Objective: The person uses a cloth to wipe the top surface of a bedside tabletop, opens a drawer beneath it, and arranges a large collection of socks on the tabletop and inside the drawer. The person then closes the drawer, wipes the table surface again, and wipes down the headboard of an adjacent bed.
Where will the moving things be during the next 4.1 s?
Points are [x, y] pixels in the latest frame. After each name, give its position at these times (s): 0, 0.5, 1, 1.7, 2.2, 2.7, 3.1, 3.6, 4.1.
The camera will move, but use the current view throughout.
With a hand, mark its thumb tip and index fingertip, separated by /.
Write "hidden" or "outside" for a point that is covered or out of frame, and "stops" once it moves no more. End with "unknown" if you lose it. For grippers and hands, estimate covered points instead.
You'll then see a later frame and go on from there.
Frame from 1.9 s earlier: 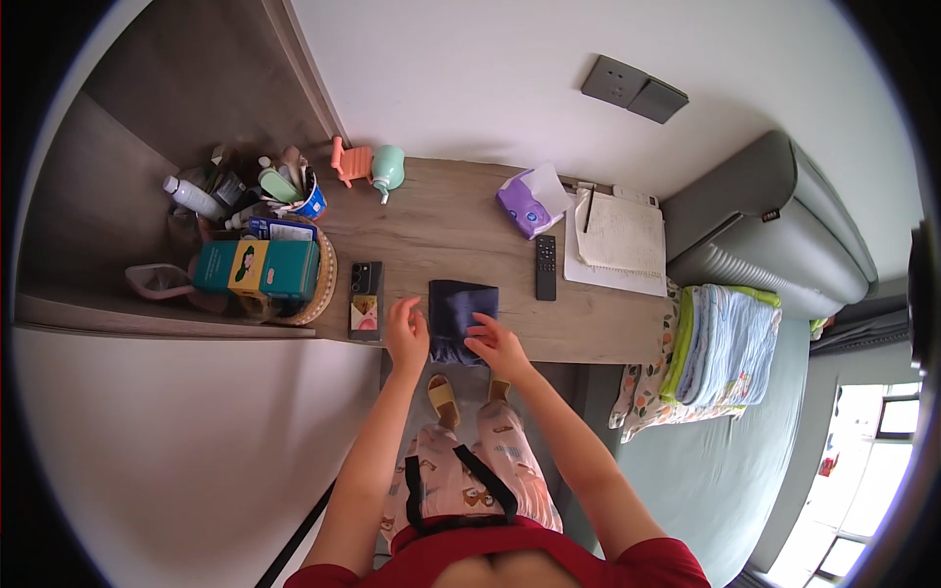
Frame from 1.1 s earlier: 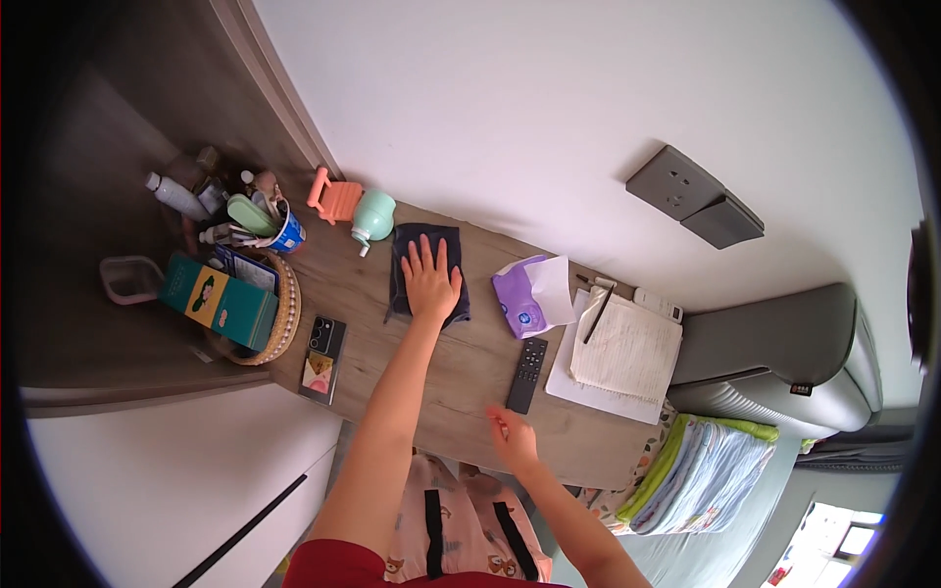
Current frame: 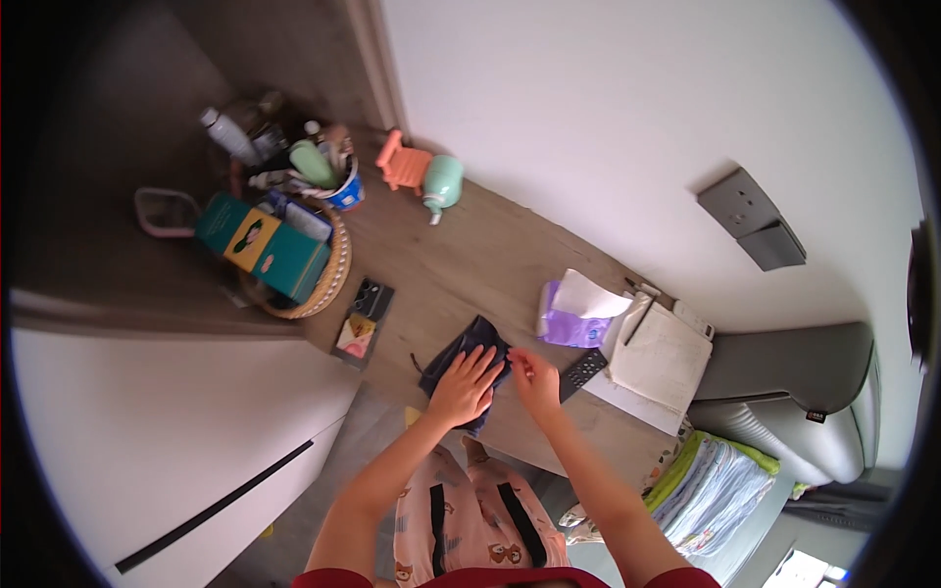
dark navy cloth: [465, 369] [423, 389] [415, 356] [375, 327] [450, 338] [548, 271] [487, 333] [516, 288] [571, 286]
smartphone with colorful card: [362, 320] [368, 322] [445, 274] [490, 224] stops
purple tissue pack: [579, 312] [579, 312] [579, 312] [579, 312] [578, 318] [652, 323] [602, 271] [616, 352] [642, 331]
left hand: [490, 391]/[500, 363] [449, 391]/[442, 362] [446, 362]/[434, 327] [400, 336]/[391, 304] [480, 353]/[474, 317] [570, 280]/[573, 250] [487, 354]/[515, 347] [524, 285]/[536, 268] [583, 307]/[605, 291]
right hand: [516, 360]/[513, 352] [379, 347]/[349, 325] [456, 296]/[437, 258] [490, 240]/[486, 210] [541, 346]/[562, 309] [628, 344]/[649, 333] [574, 290]/[590, 272] [589, 370]/[609, 360] [610, 352]/[631, 335]

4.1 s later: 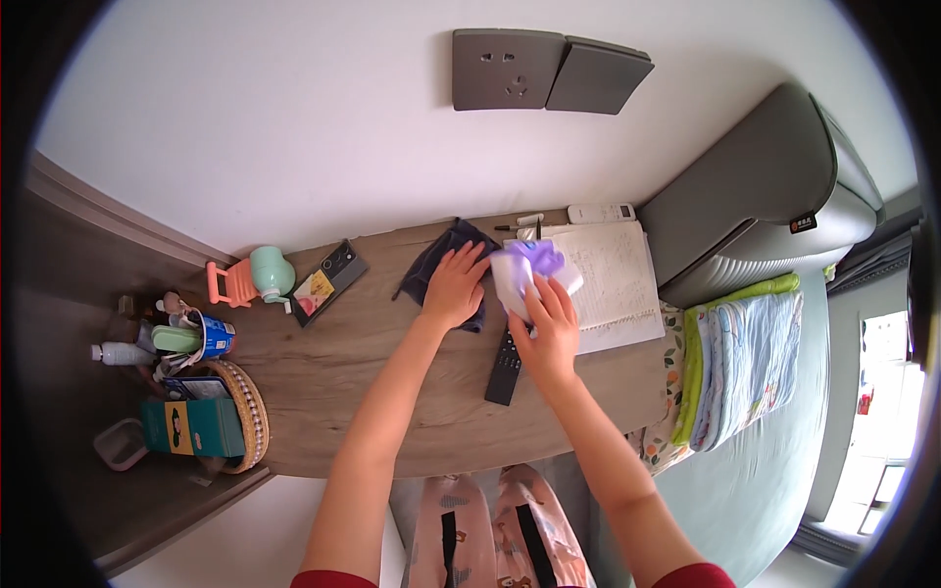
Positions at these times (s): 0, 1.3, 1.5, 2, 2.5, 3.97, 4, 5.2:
dark navy cloth: [450, 273] [474, 420] [468, 416] [490, 397] [496, 394] [367, 429] [350, 432] [295, 445]
purple tissue pack: [532, 275] [513, 241] stops
black remote control: [506, 367] [585, 285] [569, 308] [569, 308] [564, 305] [586, 279] stops
left hand: [476, 283]/[485, 253] [492, 444]/[512, 417] [486, 442]/[506, 416] [513, 412]/[520, 377] [520, 406]/[525, 371] [405, 432]/[385, 403] [377, 433]/[355, 405] [311, 448]/[288, 426]
right hand: [518, 315]/[526, 285] [585, 299]/[618, 279] [605, 343]/[607, 339] [566, 342]/[592, 316] [560, 329]/[570, 297] [526, 398]/[529, 378] [524, 397]/[528, 377] [538, 384]/[544, 364]

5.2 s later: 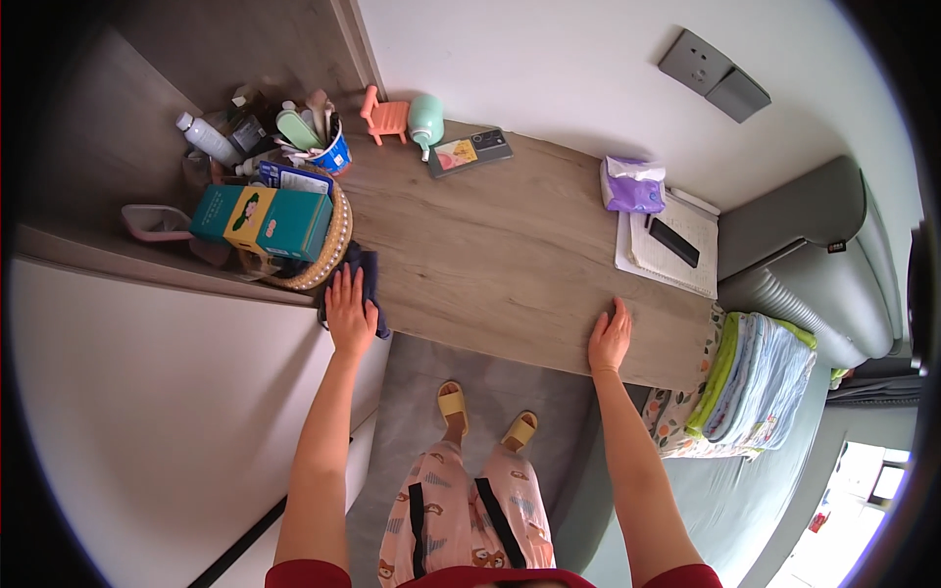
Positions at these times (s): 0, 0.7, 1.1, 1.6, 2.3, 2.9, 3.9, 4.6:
dark navy cloth: [354, 291] [598, 327] [643, 326] [625, 332] [625, 332] [572, 330] [373, 412] [398, 410]
wooden drawer: hidden hidden hidden [490, 344] [427, 354] [424, 399] stops
left hand: [369, 301]/[358, 269] [597, 375]/[604, 351] [539, 392]/[547, 381] [460, 343]/[472, 340] [441, 396]/[455, 382] [398, 422]/[388, 410] [357, 415]/[337, 418] [370, 421]/[375, 406]
right hand: [605, 315]/[617, 299] [606, 320]/[611, 304] [629, 315]/[644, 290] [605, 326]/[621, 299] [603, 325]/[619, 296] [551, 344]/[547, 318] [470, 450]/[484, 453] [471, 458]/[479, 452]

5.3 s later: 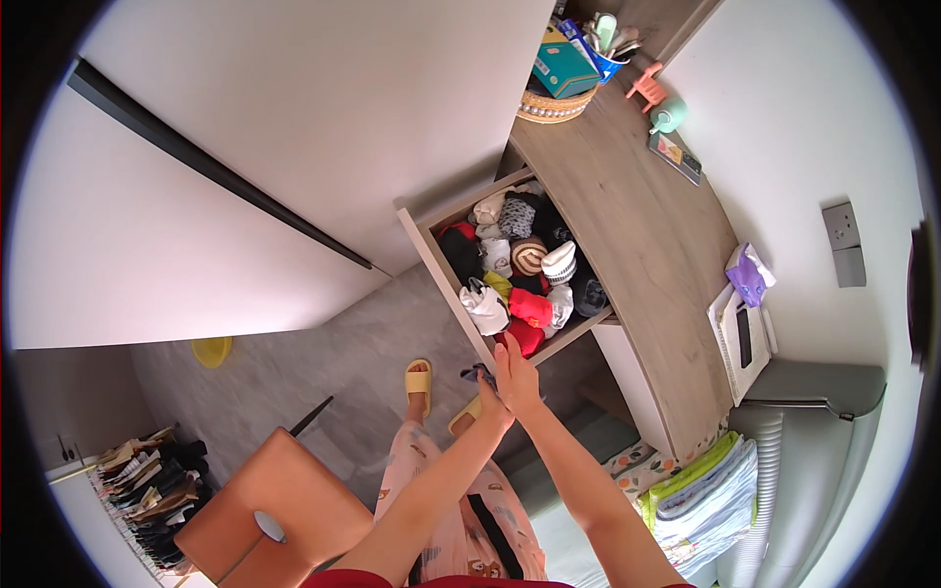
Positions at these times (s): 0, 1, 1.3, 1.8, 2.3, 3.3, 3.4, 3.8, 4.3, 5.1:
dark navy cloth: [485, 378] [483, 357] [480, 393] [615, 356] [666, 334] [678, 333] [692, 337] [707, 350] stops
white socks with black marks: [484, 307] [500, 334] [506, 320] [501, 325] [505, 308] [655, 174] stops
black rolled socks: [590, 295] [590, 295] [590, 295] [590, 295] [595, 303] [718, 173] stops
black and grey patterned socks: [516, 216] [516, 216] [516, 216] [516, 216] [516, 216] [516, 216] [516, 216] [520, 209] [507, 216] [791, 180]
left hand: [479, 365]/[498, 353] [497, 363]/[475, 346] [476, 373]/[468, 368] [535, 342]/[528, 305] [496, 316]/[497, 294] [550, 259]/[550, 255] [535, 263]/[535, 255] [505, 237]/[508, 210] [468, 247]/[474, 226] [482, 232]/[488, 211]
right hand: [500, 347]/[504, 337] [508, 355]/[510, 344] [521, 335]/[532, 325] [629, 351]/[628, 348] [578, 324]/[584, 312] [626, 339]/[641, 323] [657, 351]/[657, 342] [571, 304]/[580, 282] [538, 287]/[551, 281] [533, 281]/[548, 263]

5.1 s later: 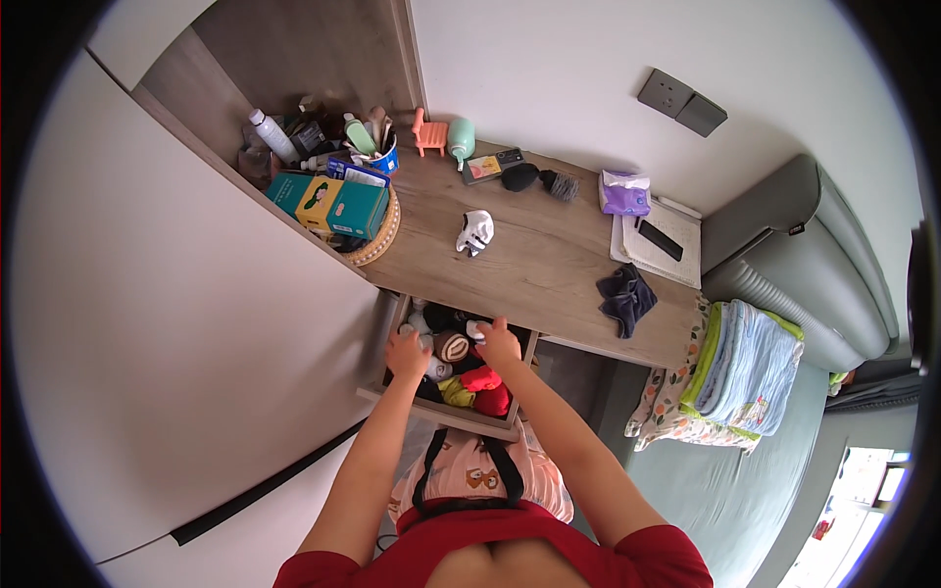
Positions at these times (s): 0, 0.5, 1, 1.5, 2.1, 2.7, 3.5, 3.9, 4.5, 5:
white and grey striped socks: [478, 331] [511, 249] [511, 199] stops
beige socks: [403, 335] [456, 243] [440, 188] stops
brown and cream striped socks: [451, 347] [451, 347] [449, 350] [473, 339] [548, 221] stops
light grey socks: [506, 359] [506, 359] [497, 355] [527, 322] [561, 198] stops
bright red socks: [479, 378] [479, 378] [479, 378] [479, 378] [501, 375] [510, 315] [518, 246] stops
pale grey rolled socks: [438, 367] [438, 367] hidden hidden [444, 355] [442, 320] [497, 145] stops
yellow-green socks: [456, 391] [456, 391] [456, 391] [456, 391] [456, 391] [456, 391] [458, 378] [460, 227] [428, 204] [428, 204]
large deep red socks: [493, 400] [493, 400] [493, 400] [493, 400] [493, 400] [493, 400] [490, 390] [486, 247] [473, 274] [473, 274]
long black socks: [423, 387] [423, 387] [423, 387] [423, 387] [423, 387] [423, 387] hidden hidden [426, 388] [483, 191]
navy socks with red stripe: hidden hidden hidden hidden [477, 365] [477, 365] [477, 365] [477, 365] [467, 375] [529, 228]
left hand: [420, 347]/[412, 330] [425, 257]/[429, 247] [447, 365]/[449, 345] [470, 333]/[454, 334] [466, 383]/[457, 365] [447, 317]/[440, 304] [466, 385]/[448, 368] [454, 273]/[440, 271] [427, 392]/[423, 381] [451, 277]/[448, 273]
right hand: [478, 349]/[478, 328] [517, 277]/[529, 268] [490, 367]/[498, 348] [538, 311]/[533, 312] [495, 388]/[499, 360] [524, 314]/[508, 321] [492, 388]/[503, 370] [522, 297]/[528, 287] [482, 380]/[475, 358] [530, 283]/[527, 278]

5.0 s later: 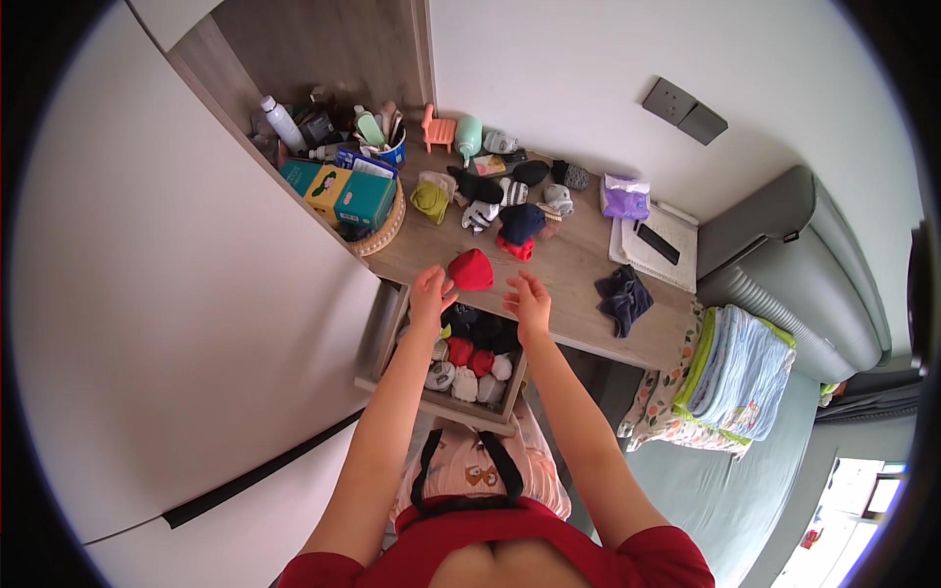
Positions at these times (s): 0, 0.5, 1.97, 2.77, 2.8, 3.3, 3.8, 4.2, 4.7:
long black socks: [475, 185] [467, 160] stops
navy socks with red stripe: [520, 222] [502, 169] stops
off-white rolled socks: [410, 343] [410, 346] [438, 214] stops
white socks: [501, 367] [490, 367] [487, 191] stops
cream ribbed socks: [427, 351] [427, 351] [429, 348] [439, 349] [441, 347] [481, 209] [458, 225] stops
small red rolled socks: [481, 362] [481, 362] [481, 362] [478, 372] [479, 372] [514, 230] [512, 208] stops
red and dark striped sock bundle: [392, 353] [392, 353] [392, 353] [392, 353] [392, 353] [392, 353] [394, 363] [405, 349] [444, 181]
pale white rolled socks: [490, 390] [490, 390] [490, 390] [490, 390] [490, 390] [490, 390] [483, 387] [475, 368] [504, 222]
left hand: [440, 271]/[436, 267] [426, 372]/[415, 340] [425, 352]/[415, 334] [439, 362]/[433, 344] [442, 361]/[435, 344] [443, 268]/[426, 254] [411, 381]/[408, 357] [410, 350]/[388, 344] [424, 288]/[405, 277]
right hand: [518, 278]/[515, 273] [486, 375]/[479, 353] [483, 349]/[484, 325] [479, 375]/[485, 364] [481, 374]/[488, 364] [554, 281]/[541, 275] [474, 399]/[474, 376] [477, 366]/[491, 358] [488, 311]/[492, 301]

